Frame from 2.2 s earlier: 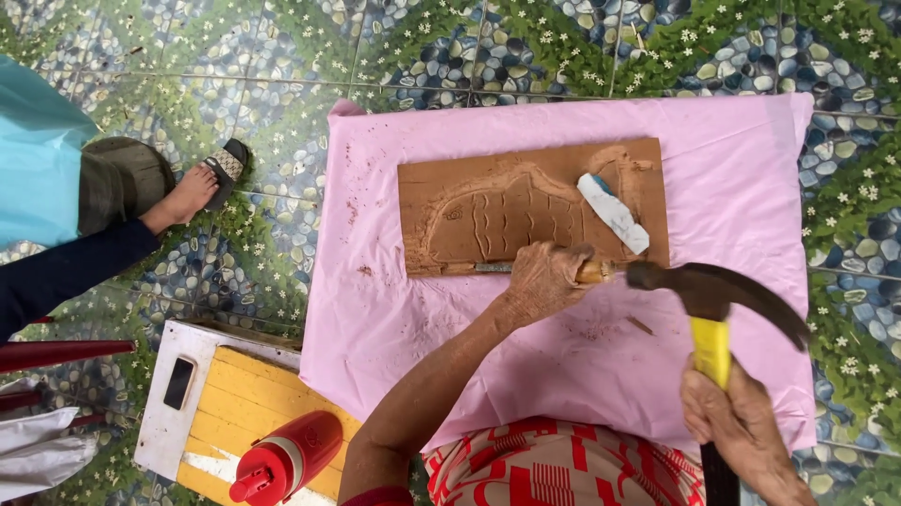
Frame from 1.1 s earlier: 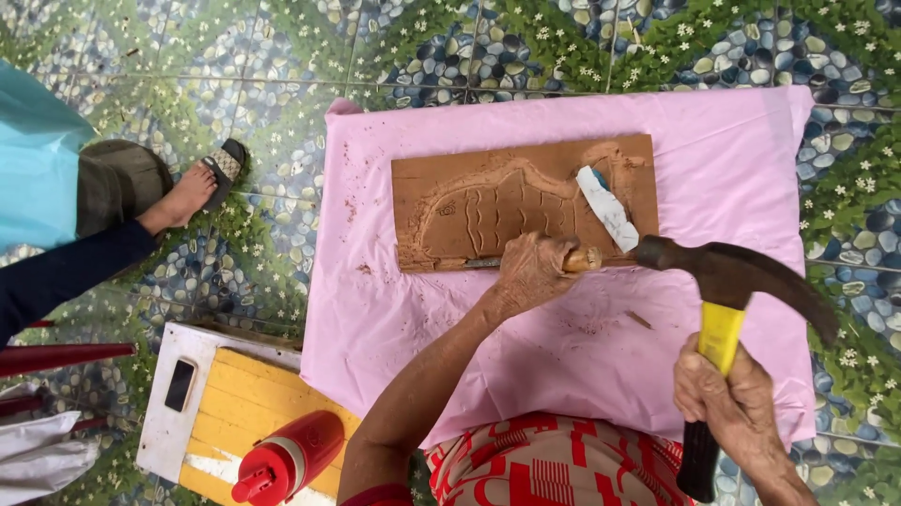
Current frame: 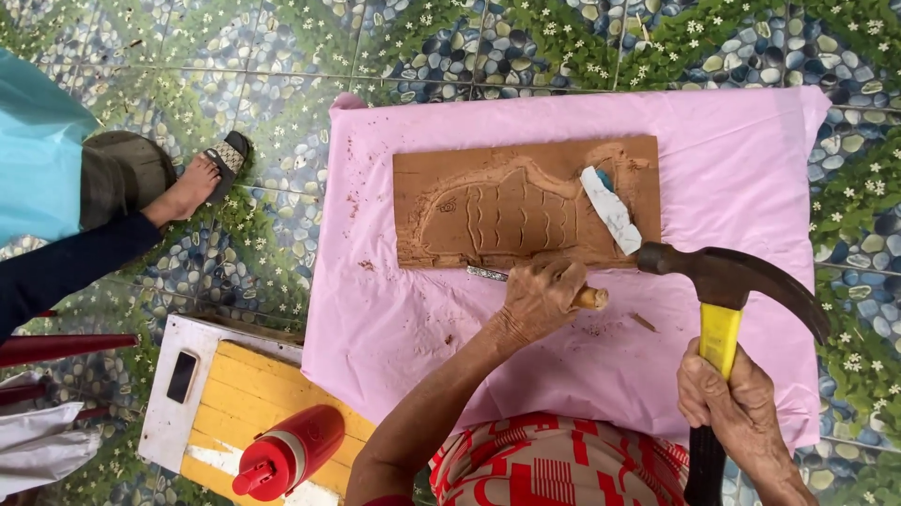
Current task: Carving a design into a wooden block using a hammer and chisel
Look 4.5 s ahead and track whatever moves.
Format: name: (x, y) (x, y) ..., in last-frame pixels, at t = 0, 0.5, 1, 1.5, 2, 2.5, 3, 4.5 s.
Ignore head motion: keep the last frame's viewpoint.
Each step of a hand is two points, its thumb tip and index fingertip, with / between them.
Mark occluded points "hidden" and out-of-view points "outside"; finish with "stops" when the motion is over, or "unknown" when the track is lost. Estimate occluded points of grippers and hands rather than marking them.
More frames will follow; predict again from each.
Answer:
claw hammer with yellow and black handle: (719, 330) (703, 332) (711, 339) (717, 340) (663, 336) (795, 358) (760, 350) (783, 356)
wooden-handled chisel: (539, 285) (536, 277) (537, 276) (535, 274) (524, 267) (524, 272) (525, 269) (514, 264)
left hand: (598, 287)/(579, 270) (589, 273)/(577, 271) (589, 267)/(576, 268) (581, 266)/(573, 269) (575, 262)/(553, 268) (586, 272)/(558, 269) (581, 282)/(557, 271) (564, 258)/(539, 261)
right hand: (690, 364)/(692, 378) (676, 365)/(677, 374) (684, 371)/(683, 381) (690, 377)/(685, 377) (656, 382)/(657, 379) (742, 382)/(740, 391) (719, 378)/(721, 388) (713, 370)/(702, 375)

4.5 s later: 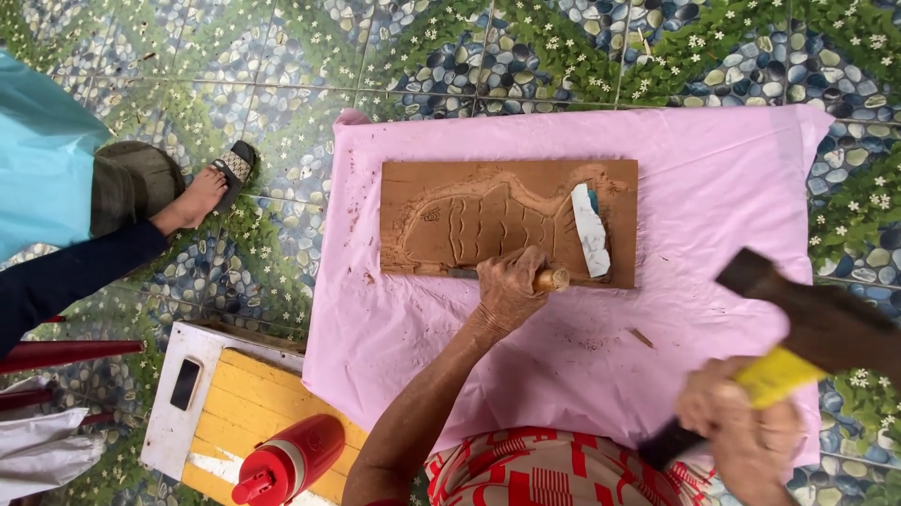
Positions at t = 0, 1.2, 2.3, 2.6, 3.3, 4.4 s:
claw hammer with yellow and black handle: (779, 372) (679, 339) (727, 372) (662, 315) (619, 312) (644, 294)
wooden-handled chisel: (511, 277) (498, 278) (484, 266) (485, 264) (480, 261) (475, 255)
left hand: (560, 272)/(537, 274) (547, 283)/(528, 276) (515, 236)/(512, 259) (519, 245)/(511, 256) (520, 242)/(508, 253) (516, 241)/(502, 250)
right hand: (709, 385)/(698, 390) (659, 380)/(654, 373) (665, 380)/(662, 378) (644, 358)/(635, 353) (639, 335)/(631, 349) (632, 327)/(632, 344)

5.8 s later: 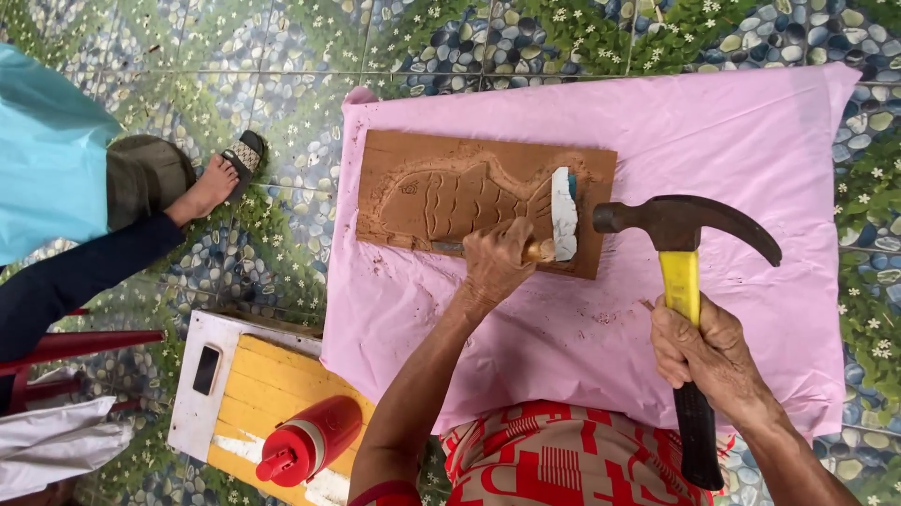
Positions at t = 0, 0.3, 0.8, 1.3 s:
claw hammer with yellow and black handle: (680, 281) (672, 284) (617, 293) (592, 277)
wooden-handled chisel: (493, 249) (483, 246) (479, 244) (471, 240)
left hand: (546, 235)/(525, 237) (513, 233)/(513, 234) (517, 233)/(501, 238) (518, 232)/(495, 236)
right hand: (658, 312)/(659, 321) (651, 319)/(652, 326) (607, 324)/(612, 331) (593, 314)/(601, 321)

